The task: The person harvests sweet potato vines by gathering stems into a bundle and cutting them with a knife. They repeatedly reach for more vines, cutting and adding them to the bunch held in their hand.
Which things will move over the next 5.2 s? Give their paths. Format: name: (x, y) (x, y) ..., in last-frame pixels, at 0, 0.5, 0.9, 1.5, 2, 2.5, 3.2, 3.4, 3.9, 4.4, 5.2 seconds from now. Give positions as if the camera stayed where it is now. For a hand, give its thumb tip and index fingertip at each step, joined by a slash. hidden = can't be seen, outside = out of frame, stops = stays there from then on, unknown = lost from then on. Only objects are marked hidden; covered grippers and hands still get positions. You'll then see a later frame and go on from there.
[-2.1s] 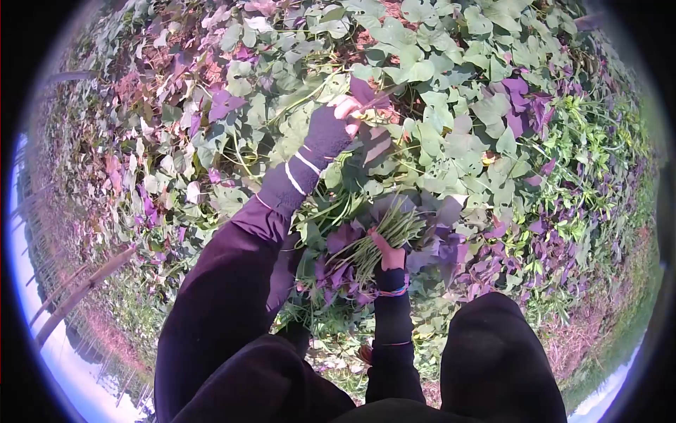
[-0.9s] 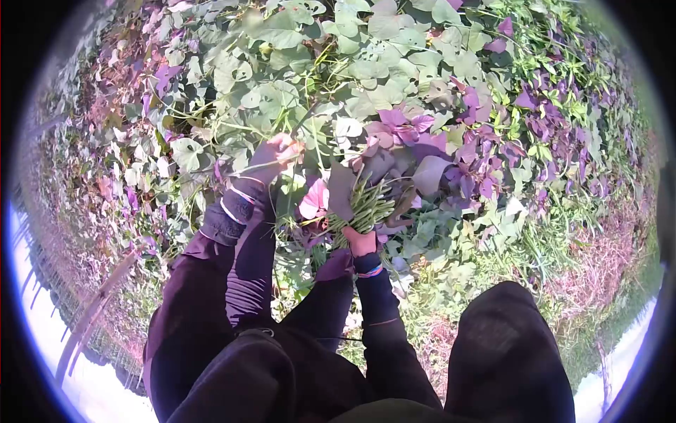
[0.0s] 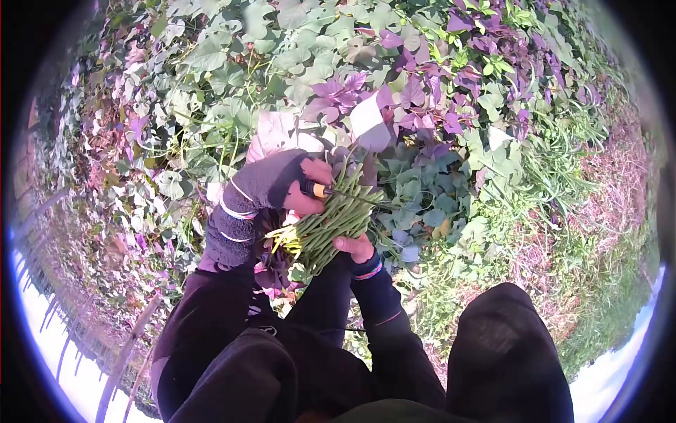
small knife with black and orange handle: (334, 192) (357, 136) (364, 109) (264, 109) (282, 147) (300, 183) (210, 91) (247, 106) (178, 142) hidden hidden
thick bundle of sweet potato vines: (330, 217) (350, 209) (346, 213) (294, 143) (287, 143) (284, 138) (299, 160) (299, 166) (336, 189) (350, 417) outside
left hand: (317, 206)/(319, 194) (360, 160)/(360, 153) (358, 121)/(364, 109) (242, 127)/(244, 107) (259, 122)/(255, 107) (286, 190)/(289, 179) (207, 97)/(212, 90) (230, 113)/(237, 106) (189, 159)/(182, 146) (215, 237)/(214, 221) unknown
right hand: (337, 242)/(322, 206) (354, 223)/(347, 209) (350, 212)/(349, 206) (283, 145)/(278, 140) (269, 154)/(270, 151) (277, 163)/(272, 158) (294, 184)/(297, 185) (296, 192)/(299, 194) (339, 242)/(339, 222) (310, 360)/(318, 341) (312, 420)/(319, 404)

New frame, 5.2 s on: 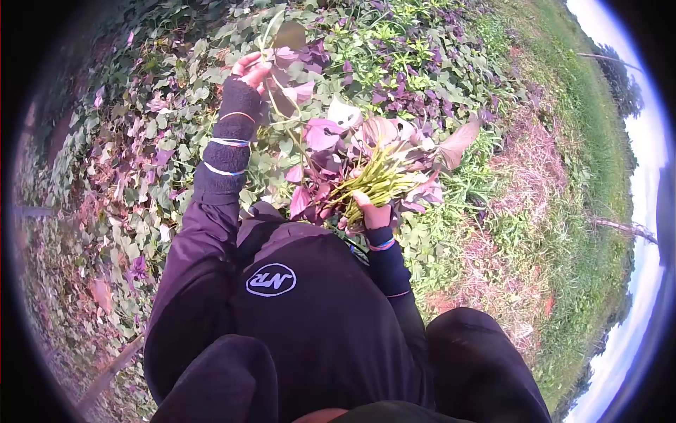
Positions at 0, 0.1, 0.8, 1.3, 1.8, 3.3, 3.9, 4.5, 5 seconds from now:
small knife with black and orange handle: hidden hidden hidden hidden hidden (233, 216) (273, 216) (313, 152) (331, 219)
thick bundle of sweet potato vines: (370, 178) (367, 180) (400, 149) (424, 139) (425, 135) (249, 158) stops
left hand: (269, 67)/(261, 56) (251, 38)/(241, 25) (388, 135)/(389, 128) (415, 174)/(429, 117) (409, 151)/(431, 111) (238, 226)/(230, 213) (271, 228)/(270, 219) (322, 163)/(320, 160) (326, 225)/(329, 219)
right hand: (356, 193)/(357, 178) (382, 180)/(376, 165) (401, 167)/(398, 142) (442, 133)/(432, 114) (447, 141)/(442, 127) (326, 216)/(326, 213) (338, 227)/(338, 226) (327, 224)/(326, 223) (324, 228)/(321, 227)

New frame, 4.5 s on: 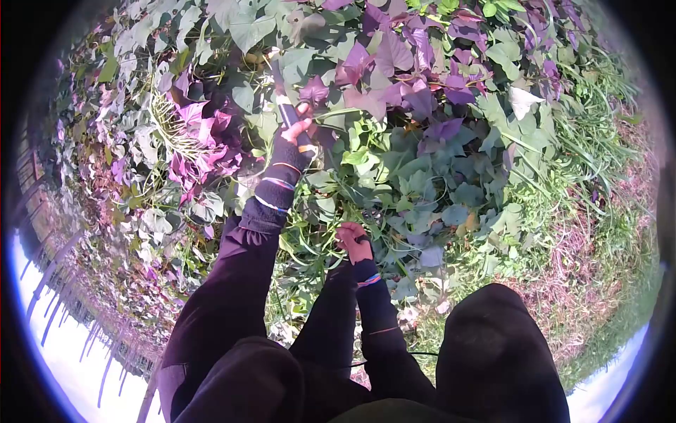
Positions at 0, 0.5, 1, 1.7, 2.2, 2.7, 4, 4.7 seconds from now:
small knife with black and orange handle: (284, 104) (321, 280) (353, 209) (336, 221) (347, 115) hidden (281, 222) (407, 201)
small bunch of sweet potato vines: hidden (343, 244) (346, 285) (361, 269) (401, 228) (344, 242) (364, 273) (392, 231)
left hand: (307, 125)/(307, 112) (307, 300)/(318, 278) (334, 214)/(339, 205) (345, 247)/(340, 231) (354, 146)/(350, 128) (323, 267)/(331, 254) (281, 239)/(271, 232) (387, 209)/(400, 189)
right hand: (341, 231)/(342, 225) (331, 249)/(328, 240) (355, 293)/(352, 287) (332, 293)/(334, 278) (400, 243)/(401, 235) (327, 214)/(315, 216) (338, 276)/(321, 271) (416, 236)/(414, 221)

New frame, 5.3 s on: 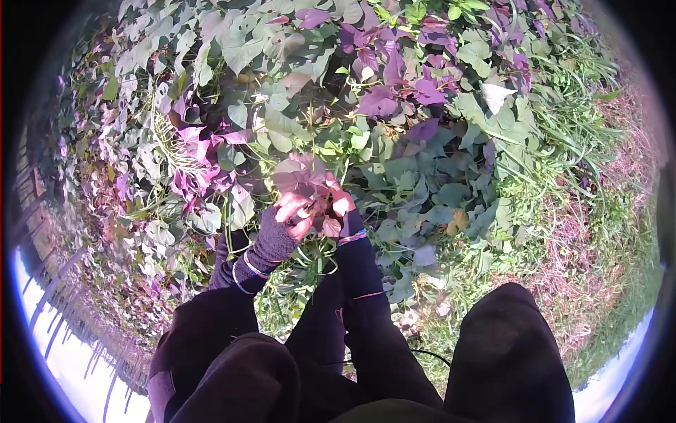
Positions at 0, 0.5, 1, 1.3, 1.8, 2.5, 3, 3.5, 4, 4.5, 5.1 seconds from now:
small knife with black and orange handle: (318, 158) (281, 139) (318, 173) (330, 176) (280, 129) (294, 123) (327, 135) (417, 119) (336, 228) (315, 138) (302, 183)
small bunch of sweet potato vines: (315, 192) (331, 199) (336, 214) (354, 200) (339, 217) (326, 198) (332, 197) (322, 227) (331, 185) (338, 233) (343, 239)
left hand: (304, 218)/(310, 206) (265, 139)/(266, 137) (321, 193)/(311, 174) (333, 199)/(326, 185) (288, 142)/(285, 141) (303, 137)/(299, 131) (322, 162)/(325, 157) (395, 121)/(408, 108) (320, 236)/(337, 213) (303, 151)/(305, 138) (303, 200)/(294, 189)
right hand: (330, 179)/(308, 182) (324, 213)/(325, 208) (316, 238)/(318, 225) (335, 224)/(333, 219) (352, 227)/(348, 227) (338, 212)/(335, 212) (345, 212)/(345, 208) (327, 231)/(321, 225) (356, 191)/(336, 184) (341, 240)/(342, 235) (326, 269)/(328, 262)

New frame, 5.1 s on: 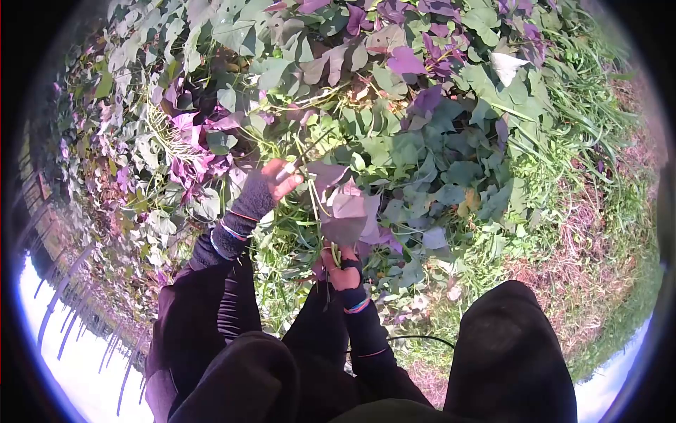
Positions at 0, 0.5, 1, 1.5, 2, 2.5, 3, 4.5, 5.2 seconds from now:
small knife with black and orange handle: (296, 163) (336, 225) (297, 154) (289, 135) (225, 156) (327, 158) (417, 134) (413, 136) (387, 157)
small bunch of sweet potato vines: (343, 222) (336, 189) (339, 201) (339, 215) (387, 231) (363, 208) (377, 211) (397, 225) (392, 213)
left hand: (296, 180)/(287, 169) (324, 236)/(339, 220) (291, 162)/(292, 159) (282, 145)/(277, 133) (222, 165)/(221, 154) (324, 175)/(317, 156) (407, 148)/(410, 128) (406, 147)/(398, 131) (389, 180)/(379, 174)
right hand: (325, 254)/(327, 246) (356, 201)/(355, 187) (353, 200)/(351, 197) (341, 216)/(341, 206) (384, 260)/(387, 239) (355, 227)/(363, 217) (387, 237)/(388, 229) (406, 230)/(404, 222) (370, 242)/(369, 228)

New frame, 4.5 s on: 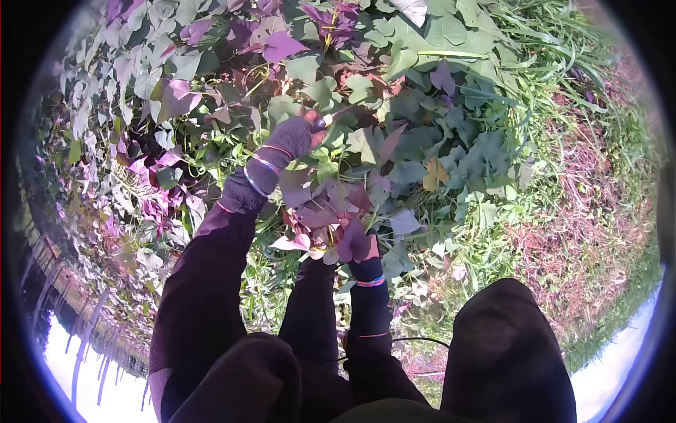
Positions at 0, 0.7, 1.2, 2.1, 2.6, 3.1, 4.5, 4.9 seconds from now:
small knife with black and orange handle: (331, 118) (281, 153) (312, 193) (351, 211) (387, 94) (297, 174) (349, 142) (307, 107)
small bunch of sweet potato vines: (333, 220) (309, 211) (324, 210) (367, 178) (362, 227) (316, 244) (321, 125) (360, 149)
left hand: (324, 132)/(315, 118) (284, 178)/(283, 173) (298, 207)/(310, 186) (343, 213)/(355, 195) (352, 101)/(360, 86) (295, 185)/(292, 168) (332, 151)/(341, 124) (297, 72)/(296, 60)
right hand: (345, 224)/(341, 216) (290, 247)/(287, 232) (350, 202)/(344, 189) (377, 178)/(358, 181) (389, 222)/(376, 220) (320, 257)/(310, 254) (347, 96)/(328, 107) (387, 134)/(380, 128)

